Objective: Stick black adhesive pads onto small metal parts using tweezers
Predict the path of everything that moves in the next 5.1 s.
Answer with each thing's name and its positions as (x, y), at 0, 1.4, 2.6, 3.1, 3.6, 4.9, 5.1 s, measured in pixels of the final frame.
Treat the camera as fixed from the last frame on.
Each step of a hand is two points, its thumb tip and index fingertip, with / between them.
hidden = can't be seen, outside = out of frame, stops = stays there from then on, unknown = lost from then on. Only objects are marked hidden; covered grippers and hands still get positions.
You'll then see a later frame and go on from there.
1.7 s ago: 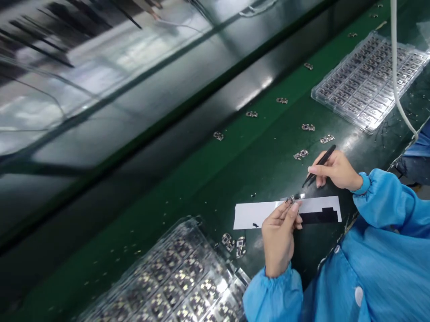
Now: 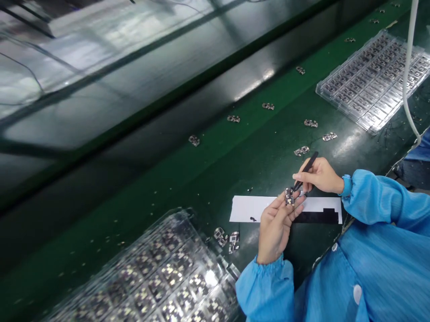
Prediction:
black tweezers: (306, 171) (303, 180) (305, 167) (303, 166) (318, 160) (337, 178) (331, 169)
small metal part: (290, 196) (291, 195) (88, 217) stops
small metal part: (194, 140) (194, 140) (194, 140) (54, 137) hidden (301, 202) (300, 202)
right hand: (290, 179)/(299, 179) (290, 191)/(298, 188) (292, 174)/(296, 176) (289, 173)/(294, 174) (310, 174)/(309, 167) (330, 185)/(332, 181) (321, 172)/(323, 171)

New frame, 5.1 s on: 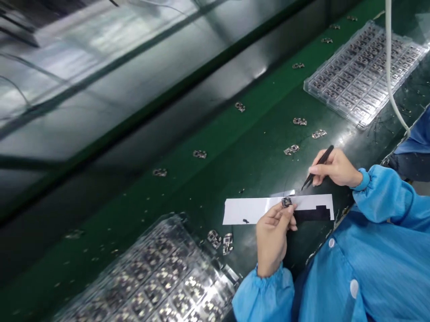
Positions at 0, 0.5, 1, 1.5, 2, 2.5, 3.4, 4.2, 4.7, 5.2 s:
black tweezers: (318, 167) (298, 178) (298, 180) (304, 160) (305, 162) (303, 163) (304, 162) (299, 165) (302, 164) (299, 165)
small metal part: (287, 202) (289, 202) (289, 205) (161, 227) (44, 235) (13, 247) outside stops
small metal part: (159, 172) (159, 172) (159, 172) (159, 172) (159, 172) (133, 213) outside hidden hidden hidden
small metal part: (200, 154) (200, 154) (200, 154) (200, 154) (200, 154) (200, 154) (200, 154) (116, 241) outside hidden
small metal part: (240, 106) (240, 106) (240, 106) (240, 106) (240, 106) (240, 106) (240, 106) (240, 106) (240, 106) (147, 151)
left hand: (294, 208)/(293, 205) (296, 206)/(297, 204) (292, 203)/(298, 207) (205, 215)/(214, 213) (69, 223)/(69, 228) unknown
right hand: (306, 171)/(311, 170) (286, 192)/(294, 183) (286, 193)/(294, 185) (290, 169)/(296, 166) (292, 172)/(295, 171) (291, 172)/(293, 173) (291, 173)/(296, 171) (287, 173)/(291, 173) stops

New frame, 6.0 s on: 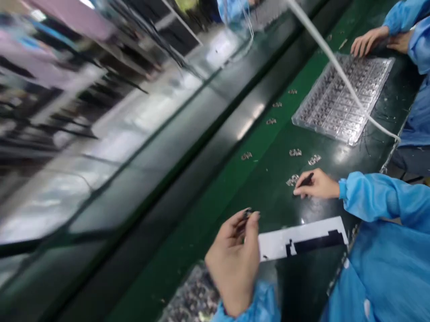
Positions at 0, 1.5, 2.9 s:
black tweezers: (304, 183) (331, 210) (297, 207)
small metal part: (247, 216) hidden (288, 237)
left hand: (253, 217)/(246, 214) (339, 254)/(343, 253) (303, 236)/(301, 228)
right hand: (294, 194)/(298, 189) (325, 226)/(330, 215) (287, 223)/(296, 211)

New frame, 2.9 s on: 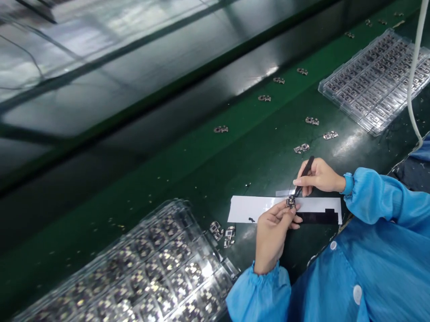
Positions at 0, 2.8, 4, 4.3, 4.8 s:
black tweezers: (303, 177) (318, 147) (338, 180) (326, 177) (320, 182)
small metal part: (291, 201) hidden (170, 189) stops
small metal part: (221, 129) (224, 163) (291, 195) (302, 200) (302, 200)
left hand: (298, 208)/(295, 201) (229, 174)/(225, 160) (321, 230)/(323, 228) (308, 206)/(305, 204) (309, 208)/(307, 203)
right hand: (290, 189)/(299, 182) (307, 157)/(311, 154) (330, 189)/(334, 184) (318, 184)/(322, 180) (309, 194)/(315, 186)

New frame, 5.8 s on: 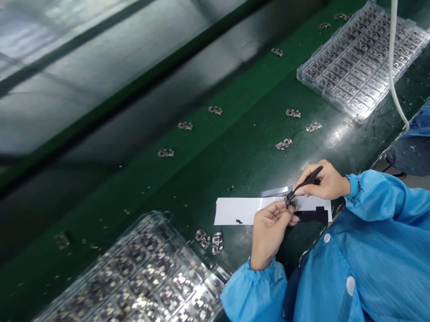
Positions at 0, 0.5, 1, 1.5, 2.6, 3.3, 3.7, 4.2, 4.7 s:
black tweezers: (306, 182) (303, 164) (307, 165) (306, 162) (325, 190) (318, 189) (320, 185) (305, 215) (307, 217)
small metal part: (290, 199) (150, 215) (107, 222) (61, 230) stops
small metal part: (166, 153) (166, 153) (95, 156) outside hidden hidden hidden (277, 205) (272, 205)
left hand: (294, 207)/(293, 206) (154, 224)/(159, 221) (144, 170)/(141, 161) outside (316, 235)/(320, 237) (311, 239)/(316, 236) (310, 236)/(314, 232) (289, 207)/(285, 204) (287, 207)/(279, 202)
right hand: (293, 195)/(297, 190) (292, 173)/(297, 171) (296, 175)/(297, 177) (292, 171)/(296, 171) (316, 203)/(320, 196) (309, 202)/(314, 196) (309, 198)/(315, 191) (312, 227)/(308, 226) (312, 224)/(307, 227)

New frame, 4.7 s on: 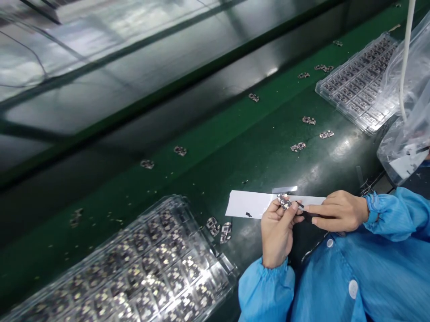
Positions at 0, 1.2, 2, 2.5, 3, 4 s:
black tweezers: (316, 215) (315, 180) (314, 177) (314, 175) (314, 176) (313, 181)
small metal part: (284, 200) (292, 197) (286, 193) (287, 192) (288, 191) (291, 195)
right hand: (320, 222)/(315, 224) (305, 185)/(312, 183) (305, 181)/(307, 181) (305, 182)/(306, 180) (305, 181)/(306, 181) (301, 187)/(308, 185)

